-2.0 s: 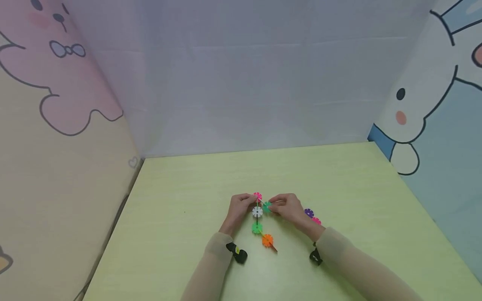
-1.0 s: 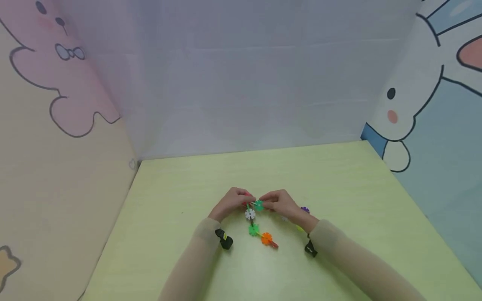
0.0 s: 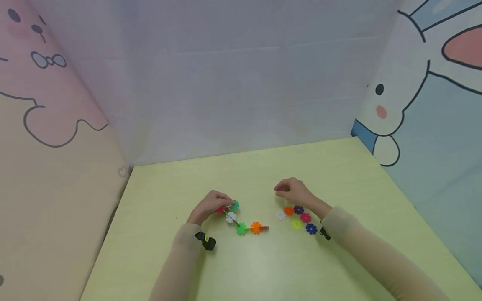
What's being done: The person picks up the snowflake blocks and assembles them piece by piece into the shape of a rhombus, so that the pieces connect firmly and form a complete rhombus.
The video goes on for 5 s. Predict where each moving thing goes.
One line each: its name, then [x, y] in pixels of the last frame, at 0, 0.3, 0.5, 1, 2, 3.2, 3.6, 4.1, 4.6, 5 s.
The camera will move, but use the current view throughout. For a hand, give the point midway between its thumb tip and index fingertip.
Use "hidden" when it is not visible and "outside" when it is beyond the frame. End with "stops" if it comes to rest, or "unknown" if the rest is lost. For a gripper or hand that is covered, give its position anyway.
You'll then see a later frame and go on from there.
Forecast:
multicolored snowflake block chain: [231, 217] [229, 215] [231, 214] [238, 211] [247, 212] stops
dark green snowflake block: [235, 206] [231, 203] [232, 202] [234, 200] [243, 201] stops
orange snowflake block: [288, 211] [288, 211] [288, 211] [288, 210] [268, 191] [252, 197] stops
left hand: [232, 204] [228, 202] [228, 201] [231, 200] [239, 202] stops
right hand: [275, 192] [285, 200] [286, 208] [287, 210] [268, 190] [252, 196] [252, 196] [251, 200] stops

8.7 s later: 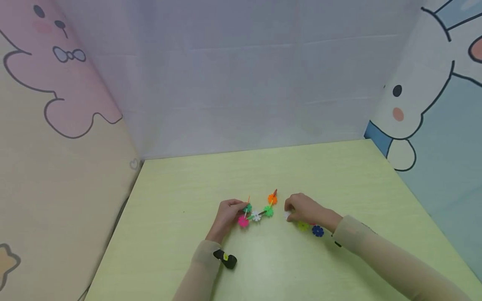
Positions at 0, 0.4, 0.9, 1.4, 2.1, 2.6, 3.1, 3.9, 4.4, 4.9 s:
orange snowflake block: [249, 200] [250, 201] [250, 201] [250, 202] [250, 203] [250, 204] [251, 205] [251, 205] [251, 208] [251, 210]
white snowflake block: [288, 216] [289, 214] [276, 197] [258, 192] [252, 194] [252, 196] [252, 198] [253, 199] stops
right hand: [284, 217] [287, 215] [275, 195] [258, 189] [252, 191] [251, 194] stops

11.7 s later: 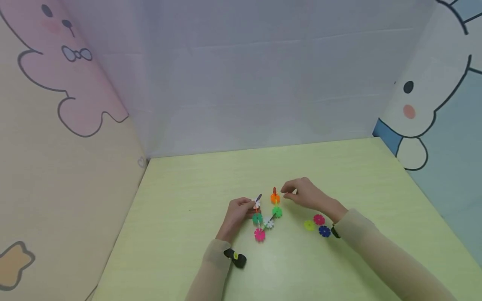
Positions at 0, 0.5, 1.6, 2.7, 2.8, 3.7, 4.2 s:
pink snowflake block: [319, 220] [319, 220] [318, 219] [314, 214] [310, 208] [277, 189] [268, 188]
right hand: [281, 195] [305, 207] [316, 219] [313, 211] [310, 206] [276, 186] [267, 187]

